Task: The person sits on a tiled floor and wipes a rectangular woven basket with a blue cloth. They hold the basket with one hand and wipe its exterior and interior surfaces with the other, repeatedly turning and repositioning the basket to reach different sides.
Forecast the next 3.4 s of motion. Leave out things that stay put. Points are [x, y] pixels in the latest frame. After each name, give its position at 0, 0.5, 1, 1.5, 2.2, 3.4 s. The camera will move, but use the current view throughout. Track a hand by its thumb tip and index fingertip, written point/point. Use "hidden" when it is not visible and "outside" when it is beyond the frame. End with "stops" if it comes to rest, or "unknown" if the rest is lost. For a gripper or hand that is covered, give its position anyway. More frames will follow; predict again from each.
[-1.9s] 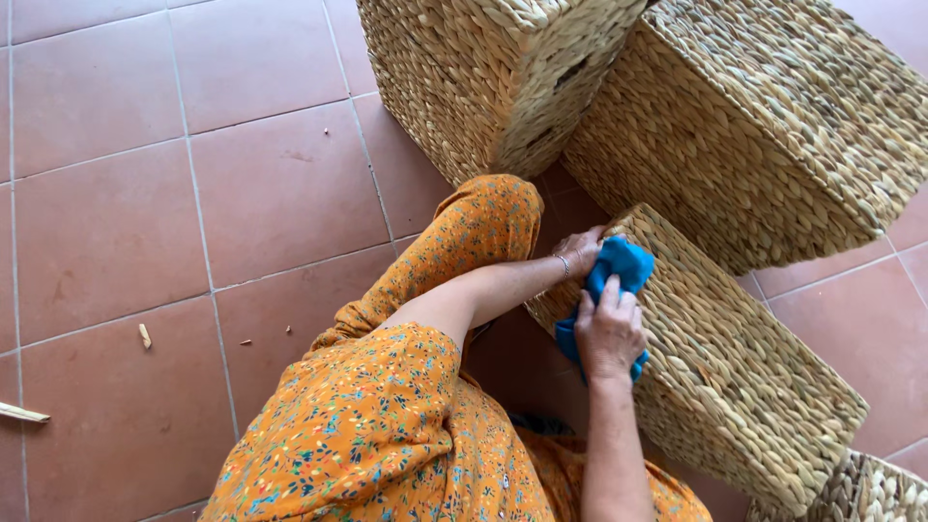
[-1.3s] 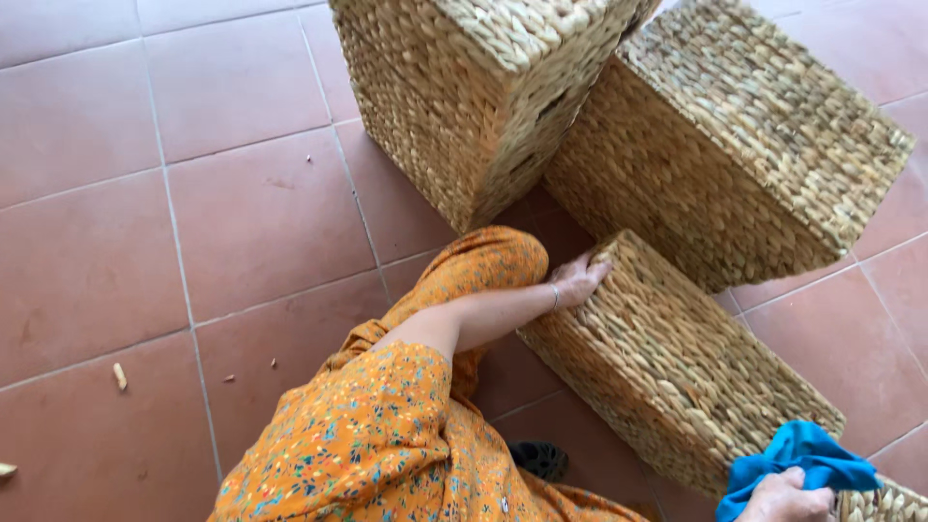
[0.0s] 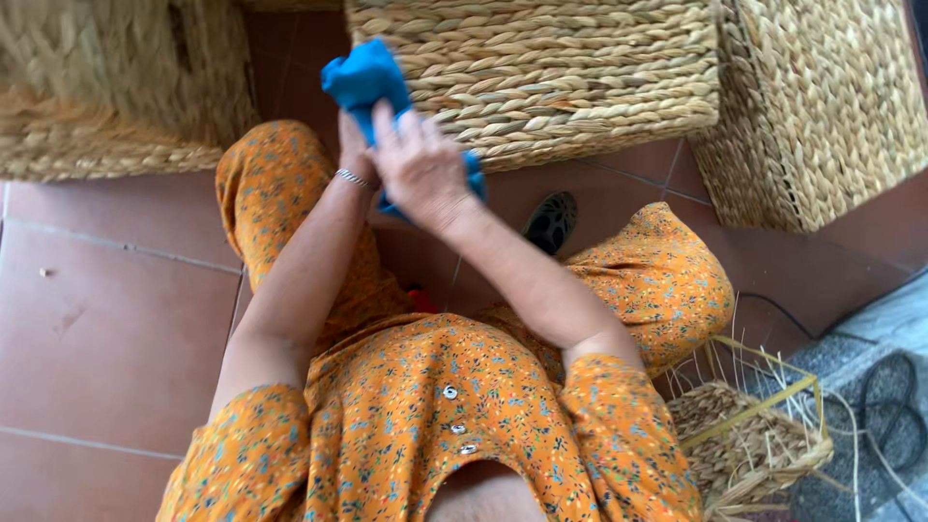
small rectangular woven basket: [534, 73] [520, 88] [519, 97] [517, 98] [522, 164] [508, 119]
blue cloth: [380, 109] [709, 90] [401, 151] [659, 96] [670, 101] [549, 103]
left hand: [345, 54]/[371, 45] [356, 64]/[360, 56] [340, 61]/[358, 66] [351, 82]/[354, 65] [385, 196]/[370, 164] [364, 130]/[362, 99]
right hand: [386, 143]/[396, 104] [709, 81]/[744, 70] [411, 183]/[407, 147] [645, 98]/[682, 81] [671, 104]/[709, 71] [536, 122]/[566, 86]

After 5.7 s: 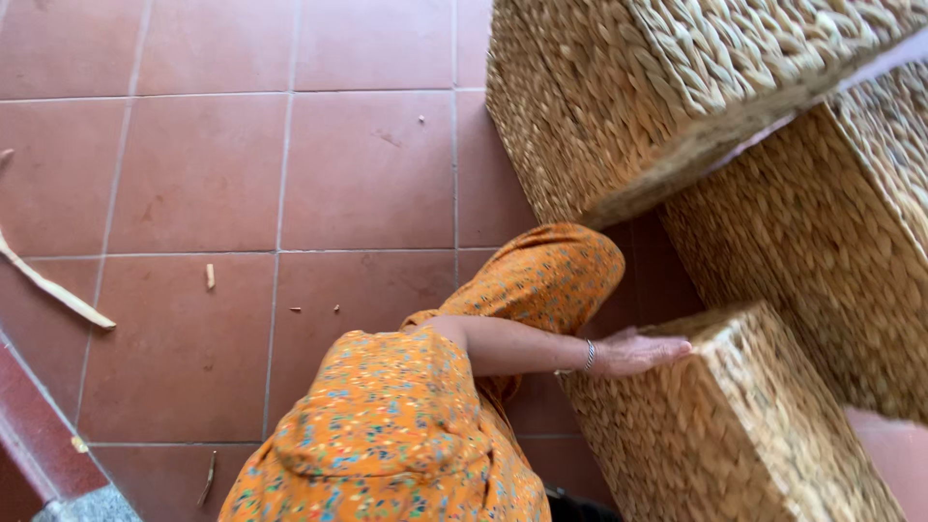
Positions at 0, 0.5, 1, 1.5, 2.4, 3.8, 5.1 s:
small rectangular woven basket: [725, 428] outside [657, 479] [649, 477] [653, 483] [633, 485] [658, 473]
blue cloth: hidden outside [638, 440] [660, 503] [636, 486] outside [601, 444]
left hand: [699, 373]/[696, 337] [654, 391]/[665, 359] [612, 349]/[605, 331] [608, 368]/[599, 335] [610, 362]/[597, 334] [569, 355]/[564, 336] [592, 348]/[588, 334]
right hand: [818, 487]/[864, 517] outside [631, 469]/[650, 450] [632, 488]/[674, 502] [602, 479]/[628, 479] outside [576, 451]/[603, 440]

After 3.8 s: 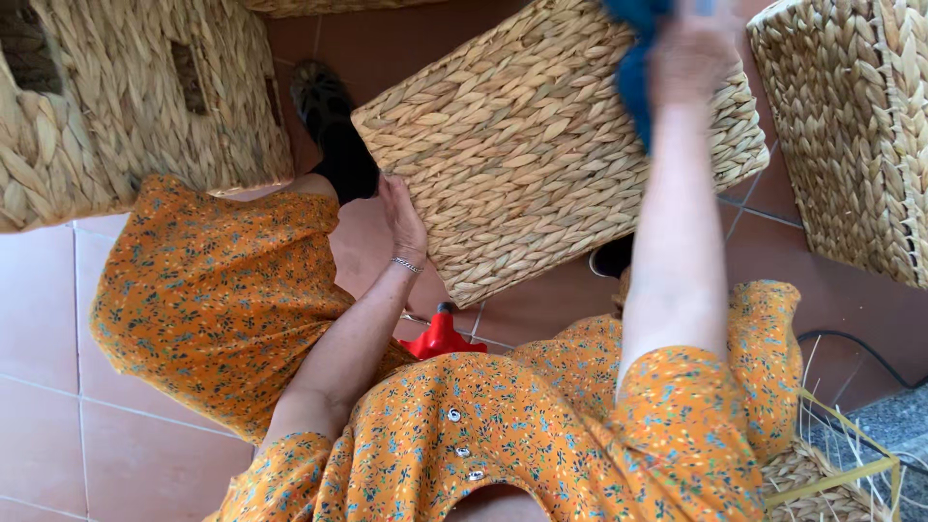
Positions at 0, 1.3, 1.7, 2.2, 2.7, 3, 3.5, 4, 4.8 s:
small rectangular woven basket: [558, 145] [555, 129] [551, 146] [551, 148] [536, 167] [549, 164] [547, 160] [552, 153] [541, 149]
blue cloth: [638, 43] [489, 179] [629, 128] [465, 240] [712, 143] [486, 196] [669, 116] [434, 218] [726, 127]
left hand: [392, 174]/[386, 159] [387, 146]/[386, 131] [388, 146]/[379, 132] [371, 150]/[373, 132] [378, 150]/[373, 133] [374, 151]/[372, 133] [379, 150]/[371, 137] [365, 152]/[386, 136] [340, 72]/[351, 79]
right hand: [674, 17]/outside [490, 209]/[485, 177] [654, 158]/[644, 126] [475, 268]/[464, 244] [701, 145]/[739, 116] [492, 227]/[484, 206] [679, 124]/[699, 95] [448, 244]/[433, 220] [745, 113]/[750, 113]

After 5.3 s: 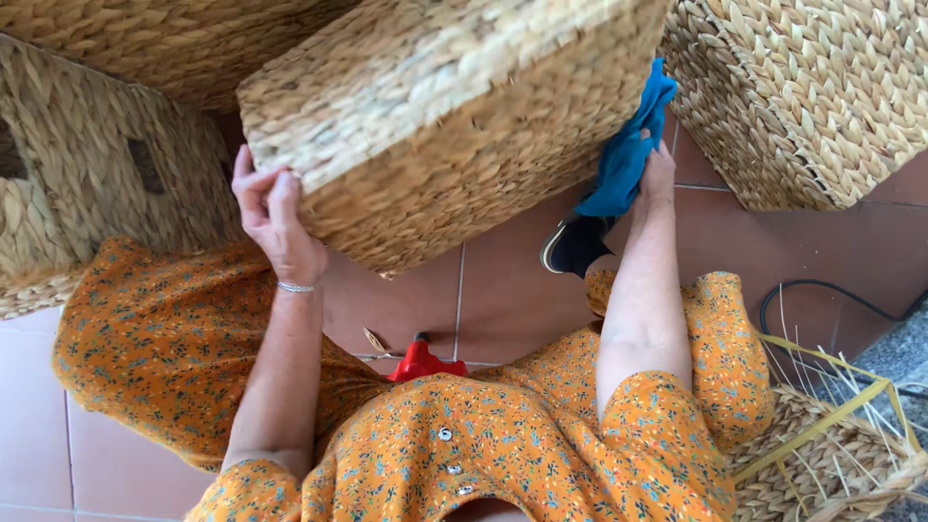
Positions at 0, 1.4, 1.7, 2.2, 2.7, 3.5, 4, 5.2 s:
small rectangular woven basket: [457, 123] [470, 139] [440, 155] stops
blue cloth: [631, 148] [572, 59] [575, 28] [447, 72] [427, 28] [363, 87] [487, 73] [497, 73]
left hand: [290, 180]/[287, 177] [408, 238]/[383, 219] [411, 207]/[374, 159] [441, 70]/outside outside outside [421, 84]/outside [469, 68]/[464, 31]
right hand: [646, 120]/[635, 117] [575, 59]/[567, 28] [614, 6]/outside [493, 38]/outside [471, 60]/outside [416, 157]/[396, 104] outside outside

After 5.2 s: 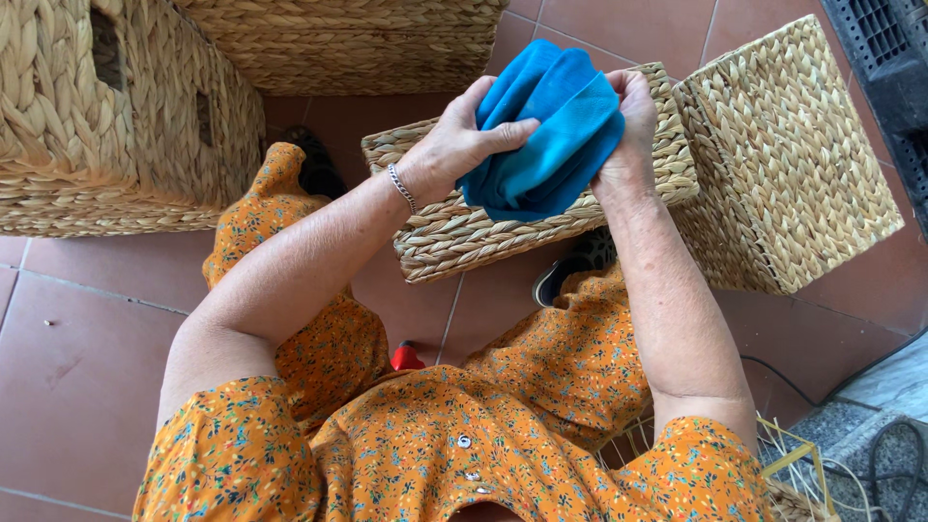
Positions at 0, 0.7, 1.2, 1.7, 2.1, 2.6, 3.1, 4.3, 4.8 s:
blue cloth: [544, 130] [529, 119] [499, 77] [526, 112] [518, 103] [544, 99] [520, 108] [440, 199] [696, 138]
left hand: [532, 120]/[526, 92] [501, 82]/[502, 79] [467, 50]/[462, 46] [479, 69]/[490, 50] [468, 51]/[489, 26] [503, 72]/[481, 28] [492, 78]/[511, 75] [372, 155]/[369, 139] [371, 154]/[376, 154]
right hand: [584, 79]/[599, 77] [577, 84]/[580, 65] [592, 74]/[612, 44] [617, 64]/[586, 55] [595, 66]/[587, 54] [534, 106]/[580, 49] [563, 86]/[537, 67] [469, 231]/[463, 210] [679, 132]/[707, 118]

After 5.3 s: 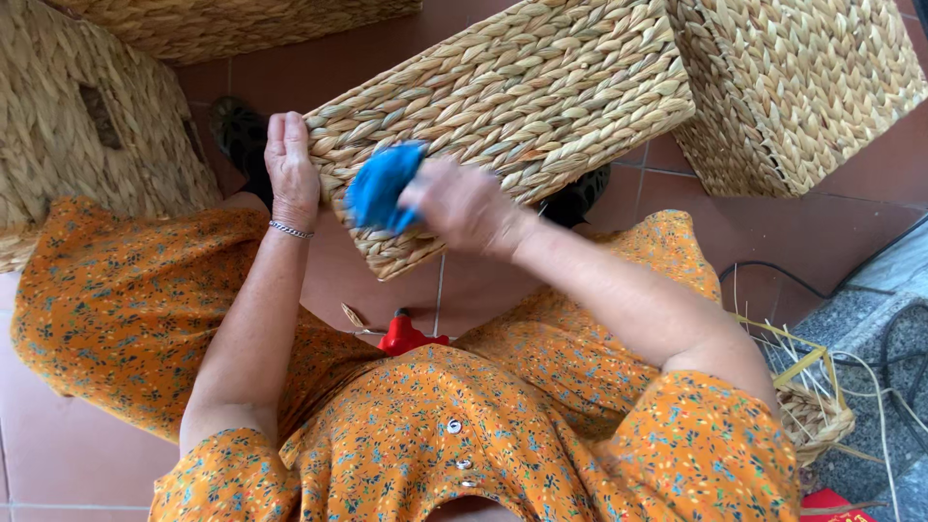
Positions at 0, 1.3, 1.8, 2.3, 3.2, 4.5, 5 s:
small rectangular woven basket: [500, 123] [519, 153] [527, 147] [519, 139] [527, 150] [456, 111] [458, 152]
blue cloth: [386, 188] outside [495, 48] [401, 102] [431, 110] [652, 107] [549, 179]
left hand: [292, 114]/[309, 129] [370, 159]/[377, 162] [377, 144]/[381, 170] [361, 134]/[377, 152] [370, 153]/[371, 134] [356, 202]/[314, 146] [345, 183]/[321, 171]
right hand: [427, 198]/[415, 187] [568, 4]/outside [496, 59]/[505, 32] [427, 133]/[423, 107] [456, 140]/[456, 115] [657, 86]/[676, 70] [536, 192]/[552, 169]

